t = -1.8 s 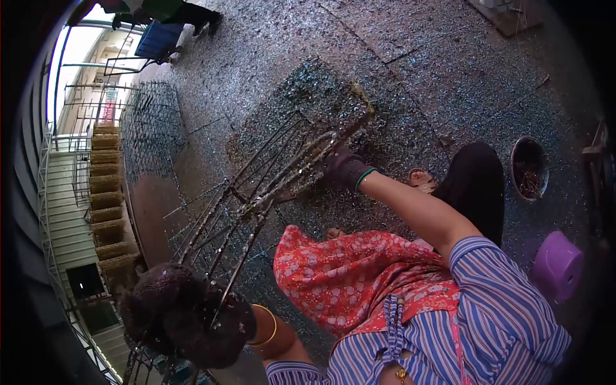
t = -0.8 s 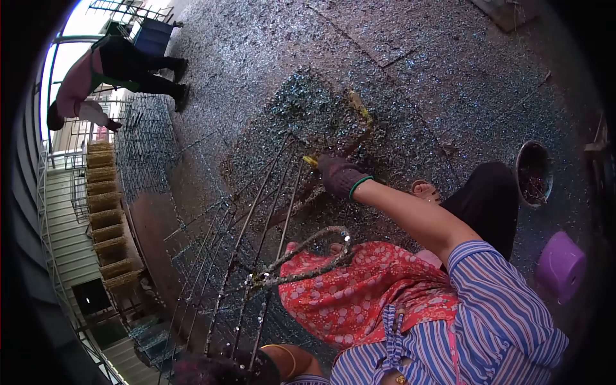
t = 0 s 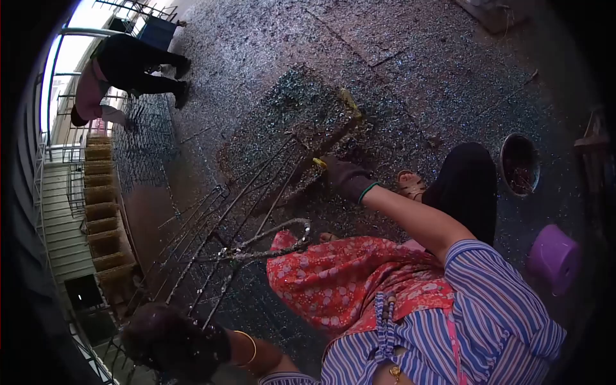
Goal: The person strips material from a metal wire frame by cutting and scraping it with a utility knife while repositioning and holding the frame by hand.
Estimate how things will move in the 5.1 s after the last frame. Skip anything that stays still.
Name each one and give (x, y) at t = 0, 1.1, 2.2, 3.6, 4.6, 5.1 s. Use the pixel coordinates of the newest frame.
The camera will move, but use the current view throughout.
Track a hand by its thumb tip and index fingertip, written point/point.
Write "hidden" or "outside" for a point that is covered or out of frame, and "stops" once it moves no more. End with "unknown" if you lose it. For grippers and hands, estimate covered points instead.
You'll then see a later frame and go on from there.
metal wire frame: (217, 250) (231, 268) (231, 272) (230, 268) (170, 326) (130, 315)
yellow utility knife: (319, 163) (312, 152) (316, 163) (310, 148) (248, 192) (270, 246)
left hand: (145, 346)/(131, 329) (152, 314)/(143, 298) (165, 314)/(153, 299) (182, 325)/(164, 312) (199, 353)/(162, 332) (181, 373)/(144, 337)
right hand: (327, 170)/(327, 166) (323, 167)/(324, 161) (325, 176)/(326, 169) (318, 164)/(315, 153) (255, 216)/(244, 199) (271, 267)/(264, 244)

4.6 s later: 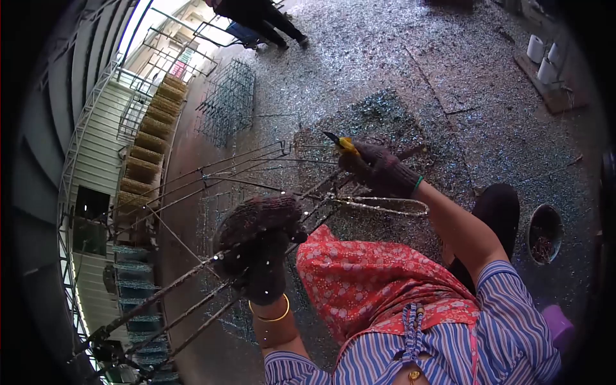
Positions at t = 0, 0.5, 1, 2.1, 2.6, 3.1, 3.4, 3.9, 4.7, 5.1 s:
metal wire frame: (226, 212) (197, 180) (203, 224) (296, 212) (308, 205) (330, 210) (353, 198) (364, 192) (347, 196) (344, 199)
yellow utility knife: (346, 145) (339, 198) (299, 232) (334, 208) (342, 213) (357, 226) (386, 204) (398, 215) (380, 214) (388, 215)
left hand: (257, 231)/(229, 201) (234, 233)/(221, 184) (203, 269)/(189, 258) (244, 235)/(229, 234) (257, 257)/(242, 240) (278, 241)/(258, 232) (324, 208)/(320, 196) (327, 209)/(323, 200) (317, 214)/(308, 200) (323, 217)/(319, 206)
right hand: (344, 164)/(338, 152) (333, 214)/(332, 197) (300, 245)/(301, 230) (338, 223)/(336, 204) (343, 225)/(343, 211) (356, 239)/(356, 223) (384, 215)/(382, 204) (400, 226)/(400, 217) (389, 212)/(390, 207) (398, 218)/(398, 211)

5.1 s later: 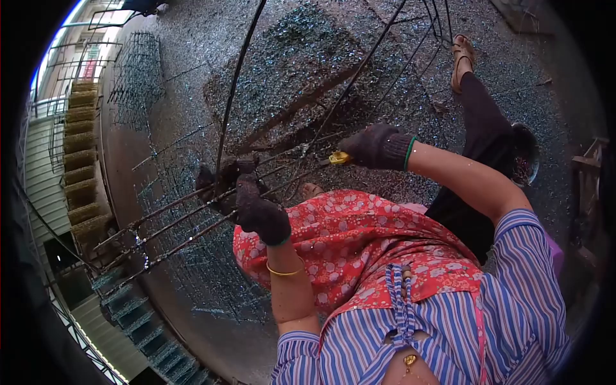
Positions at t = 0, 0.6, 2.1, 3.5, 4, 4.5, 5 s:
metal wire frame: (274, 156) (275, 157) (280, 167) (278, 157) (276, 162) stops
yellow utility knife: (339, 158) (365, 112) (336, 156) (338, 171) (343, 178) (323, 185) (344, 171)
left hand: (254, 189)/(243, 176) (261, 189)/(246, 177) (250, 195)/(237, 180) (258, 194)/(254, 179) (267, 200)/(256, 184) (264, 193)/(251, 178) (268, 200)/(252, 182)
right hand: (352, 160)/(350, 150) (358, 130)/(355, 121) (342, 173)/(339, 162) (346, 184)/(345, 168) (352, 193)/(354, 176) (340, 198)/(339, 184) (358, 182)/(360, 174)

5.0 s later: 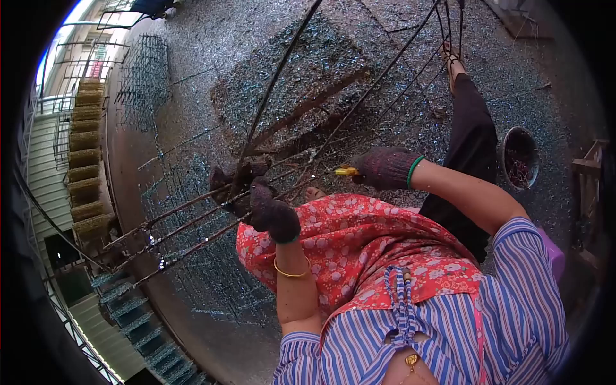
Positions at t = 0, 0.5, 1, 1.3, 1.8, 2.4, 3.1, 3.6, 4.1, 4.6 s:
metal wire frame: (279, 159) (283, 161) (284, 158) (283, 157) (272, 147) (275, 156) (285, 159) stops
yellow utility knife: (346, 171) (329, 176) (339, 168) (350, 168) (330, 162) (349, 154) (342, 173) (374, 154) (354, 144) (365, 146)
left hand: (272, 196)/(258, 179) (271, 203)/(260, 186) (282, 203)/(274, 197) (280, 193)/(272, 184) (275, 192)/(273, 176) (285, 199)/(276, 192) (268, 191)/(254, 184) (260, 189)/(256, 183) (260, 196)/(257, 187) (264, 192)/(252, 186)
right hand: (359, 182)/(360, 175) (350, 189)/(349, 182) (359, 185)/(360, 175) (360, 174)/(363, 166) (326, 177)/(322, 165) (354, 162)/(356, 155) (349, 184)/(348, 177) (379, 165)/(379, 156) (366, 154)/(364, 149) (372, 156)/(373, 148)

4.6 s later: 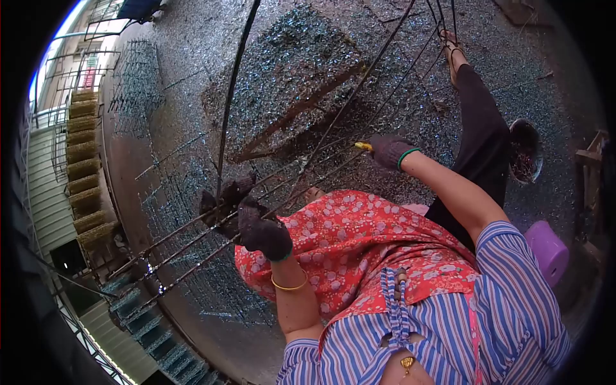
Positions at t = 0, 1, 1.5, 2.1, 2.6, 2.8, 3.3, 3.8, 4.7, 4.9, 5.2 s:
metal wire frame: (274, 171) (266, 167) (272, 164) (279, 160) (269, 179) (274, 173) (269, 183) (276, 172) (268, 206) (287, 208) (266, 204)
yellow utility knife: (363, 146) (281, 175) (295, 163) (306, 156) (311, 155) (309, 151) (309, 151) (310, 160) (338, 179) (326, 184) (322, 181)
left hand: (258, 207)/(245, 201) (261, 206)/(257, 210) (262, 206)/(255, 213) (267, 214)/(261, 216) (244, 216)/(243, 217) (256, 210)/(255, 211) (243, 223)/(243, 225) (260, 211)/(255, 203) (267, 216)/(234, 209) (271, 216)/(247, 207) (253, 215)/(235, 203)
right hand: (372, 157)/(372, 148) (305, 161)/(307, 152) (312, 144)/(315, 137) (325, 144)/(322, 135) (324, 151)/(324, 142) (324, 149)/(324, 136) (324, 150)/(320, 131) (329, 142)/(323, 129) (348, 195)/(349, 193) (339, 199)/(347, 206) (330, 201)/(339, 201)

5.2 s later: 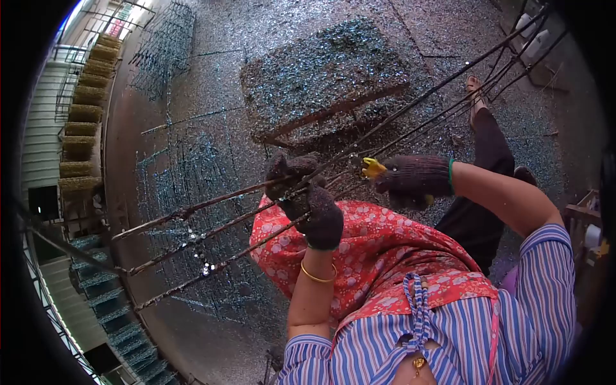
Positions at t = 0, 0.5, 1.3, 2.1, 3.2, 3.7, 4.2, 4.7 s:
metal wire frame: (322, 173) (327, 164) (308, 159) (311, 155) (305, 150) (306, 147) (310, 156) (313, 149)
yellow utility knife: (372, 168) (375, 170) (374, 167) (388, 153) (371, 145) (360, 146) (362, 137) (360, 133)
left hand: (305, 181)/(288, 165) (296, 189)/(277, 173) (293, 202)/(287, 196) (285, 188)/(275, 177) (290, 181)/(282, 173) (303, 177)/(292, 167) (298, 178)/(288, 168) (303, 175)/(299, 165)
right hand: (379, 188)/(382, 191) (383, 185)/(384, 195) (393, 173)/(393, 166) (391, 167)/(384, 158) (376, 159)/(372, 154) (370, 145)/(374, 136) (380, 144)/(376, 140) (374, 134)/(374, 131)

